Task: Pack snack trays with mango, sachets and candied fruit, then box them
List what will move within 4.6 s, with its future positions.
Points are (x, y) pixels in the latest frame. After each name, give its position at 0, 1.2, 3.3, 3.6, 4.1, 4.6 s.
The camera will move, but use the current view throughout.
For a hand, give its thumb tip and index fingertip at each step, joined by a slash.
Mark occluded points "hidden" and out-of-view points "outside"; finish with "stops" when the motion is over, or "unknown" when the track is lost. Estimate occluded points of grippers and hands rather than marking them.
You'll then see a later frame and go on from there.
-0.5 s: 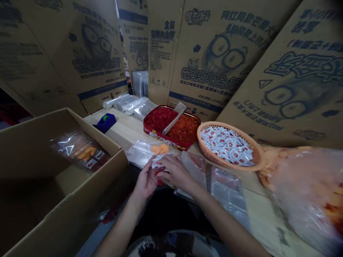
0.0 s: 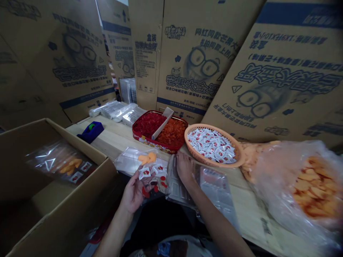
clear snack tray (first): (152, 176) (150, 177) (160, 187) (159, 184) stops
clear plastic tray lid: (180, 183) (180, 181) (183, 180) (181, 179) (178, 174) (180, 175)
left hand: (139, 172)/(142, 165) (139, 174)/(141, 167) (153, 179)/(158, 175) (151, 177)/(155, 174) stops
right hand: (179, 157)/(177, 154) (182, 152)/(179, 155) (184, 163)/(184, 169) (183, 164)/(184, 168) (189, 163)/(187, 167) (190, 164)/(190, 168)

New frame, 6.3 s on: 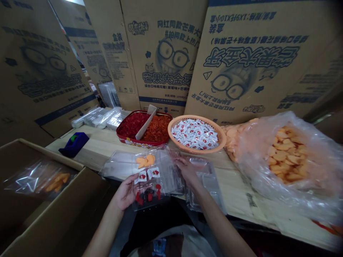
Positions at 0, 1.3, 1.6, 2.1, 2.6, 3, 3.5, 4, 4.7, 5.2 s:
clear snack tray (first): (148, 180) (155, 176) (159, 172) (164, 175) (162, 172) (163, 173) (175, 169) (176, 166) (185, 134) (176, 136)
clear plastic tray lid: (169, 173) (158, 175) (160, 172) (164, 174) (162, 172) (164, 172) (175, 169) (176, 165) (185, 133) (176, 136)
clear plastic bag: hidden hidden hidden hidden hidden (126, 166) (133, 165) (131, 163) (149, 165) (159, 182)
left hand: (140, 175)/(147, 172) (146, 173)/(150, 168) (152, 171)/(151, 162) (156, 176)/(154, 160) (153, 169)/(153, 158) (155, 175)/(154, 159) (144, 151)/(144, 150) (142, 150)/(142, 151) (143, 169)/(139, 167) (151, 181)/(146, 184)
right hand: (175, 160)/(174, 161) (163, 165)/(163, 159) (167, 167)/(167, 159) (170, 168)/(167, 159) (169, 166)/(169, 159) (172, 166)/(170, 161) (184, 163)/(183, 156) (186, 161)/(185, 154) (195, 137)/(197, 131) (187, 140)/(191, 135)

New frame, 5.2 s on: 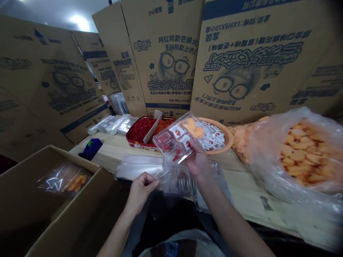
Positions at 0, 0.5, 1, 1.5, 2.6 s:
clear snack tray (first): (180, 138) (180, 138) (181, 141) (178, 154) (159, 168)
clear plastic tray lid: (180, 137) (180, 138) (181, 140) (178, 153) (159, 167)
clear plastic bag: (166, 181) (168, 181) (166, 182) (163, 176) (156, 166)
left hand: (158, 180)/(154, 183) (160, 183)/(156, 183) (157, 180)/(153, 181) (150, 175)/(150, 179) (149, 168)/(151, 167)
right hand: (190, 141)/(194, 135) (190, 143)/(194, 139) (191, 146)/(196, 141) (190, 155)/(195, 148) unknown

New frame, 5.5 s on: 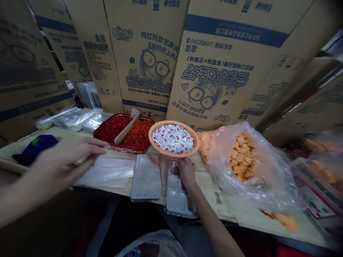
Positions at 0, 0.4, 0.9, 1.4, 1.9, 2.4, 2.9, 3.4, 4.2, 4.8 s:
clear snack tray (second): (180, 190) (185, 191) (185, 190) (184, 189) (184, 188) (186, 191) (184, 190) (175, 192) (149, 184) (144, 179)
orange mango piece (first): hidden hidden hidden hidden (203, 174) (197, 174) (185, 171) (169, 170) (145, 164) (138, 161)
orange mango piece (second): hidden hidden hidden hidden hidden hidden (253, 149) (184, 165) (154, 164) (148, 160)
left hand: (110, 166)/(114, 161) (174, 186)/(171, 171) (188, 187)/(181, 178) (195, 191)/(186, 177) (205, 195)/(197, 178) (196, 192)/(189, 177) (184, 189)/(178, 174) (167, 189)/(162, 173) (142, 182)/(142, 167) (134, 170)/(135, 164)
right hand: (179, 163)/(177, 162) (182, 162)/(181, 162) (238, 162)/(236, 160) (238, 161)/(242, 161) (206, 166)/(205, 168) (241, 165)/(239, 161) (251, 152)/(249, 151) (184, 157)/(185, 160) (157, 159)/(152, 156) (166, 148)/(166, 148)

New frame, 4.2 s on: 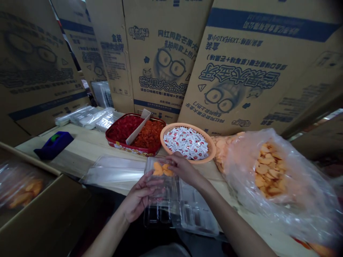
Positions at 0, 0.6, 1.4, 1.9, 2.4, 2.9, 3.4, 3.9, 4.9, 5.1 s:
clear snack tray (second): (161, 191) (155, 184) (151, 175) (147, 176) (145, 181) (145, 183) (128, 175) (111, 163) (105, 141) (105, 141)
orange mango piece (first): (158, 169) (150, 165) (143, 156) (137, 156) (138, 160) (138, 162) (119, 160) (99, 154) (92, 136) (92, 136)
orange mango piece (second): (167, 170) (160, 165) (150, 157) (145, 153) (147, 159) (146, 160) (129, 158) (109, 149) (100, 132) (99, 132)
white and red sachet (first): hidden hidden (150, 160) (140, 169) (138, 176) (137, 178) (119, 175) (102, 166) (100, 142) (99, 142)
white and red sachet (second): hidden hidden (152, 155) (155, 161) (154, 173) (154, 177) (135, 171) (117, 157) (109, 136) (109, 136)
left hand: (155, 189)/(154, 171) (145, 174)/(146, 168) (149, 176)/(143, 160) (142, 176)/(135, 160) (138, 184)/(136, 164) (137, 186)/(137, 165) (118, 181)/(116, 165) (102, 168)/(96, 159) (101, 144)/(94, 139) (101, 144)/(94, 139)
right hand: (170, 165)/(165, 161) (178, 152)/(178, 153) (154, 152)/(156, 155) (156, 156)/(157, 159) (150, 161)/(147, 162) (147, 166)/(146, 168) (145, 144)/(143, 142) (130, 129)/(127, 125) (121, 134)/(119, 134) (123, 138)/(119, 139)

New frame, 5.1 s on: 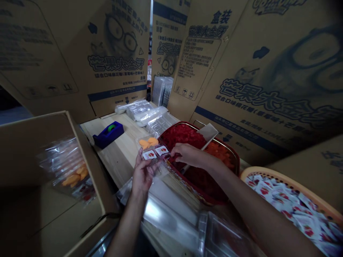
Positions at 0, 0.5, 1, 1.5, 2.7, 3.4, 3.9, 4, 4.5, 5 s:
clear snack tray (second): (155, 156) (155, 155) (153, 152) (153, 155) (148, 153) (152, 170) (166, 202) (175, 217) (177, 247) outside
orange mango piece (first): (144, 143) (144, 143) (144, 143) (141, 143) (135, 144) (136, 157) (149, 177) (157, 187) (162, 209) (159, 221)
orange mango piece (second): (153, 141) (153, 141) (152, 141) (150, 141) (144, 140) (148, 153) (165, 175) (175, 185) (180, 210) (175, 224)
white and red sachet (first): (149, 155) (149, 154) (149, 154) (147, 154) (143, 153) (145, 168) (156, 199) (164, 211) (164, 235) (156, 252)
white and red sachet (second): (162, 151) (162, 150) (161, 150) (159, 149) (154, 147) (161, 162) (178, 195) (188, 210) (190, 236) outside
red candied fruit (first bunch): (172, 158) (170, 160) (152, 169) (151, 168) (147, 166) (152, 187) (160, 229) (164, 250) outside outside
red candied fruit (second bunch): hidden hidden hidden hidden hidden (165, 181) (193, 223) (205, 255) outside outside
left hand: (151, 160)/(144, 147) (151, 159)/(143, 146) (150, 157)/(143, 145) (146, 156)/(139, 146) (142, 157)/(134, 147) (145, 174)/(134, 159) (153, 208)/(145, 179) (160, 224)/(152, 188) (160, 249)/(156, 208) outside/(151, 220)
right hand: (177, 159)/(172, 158) (175, 162)/(170, 160) (159, 169)/(154, 171) (182, 148)/(179, 149) unknown

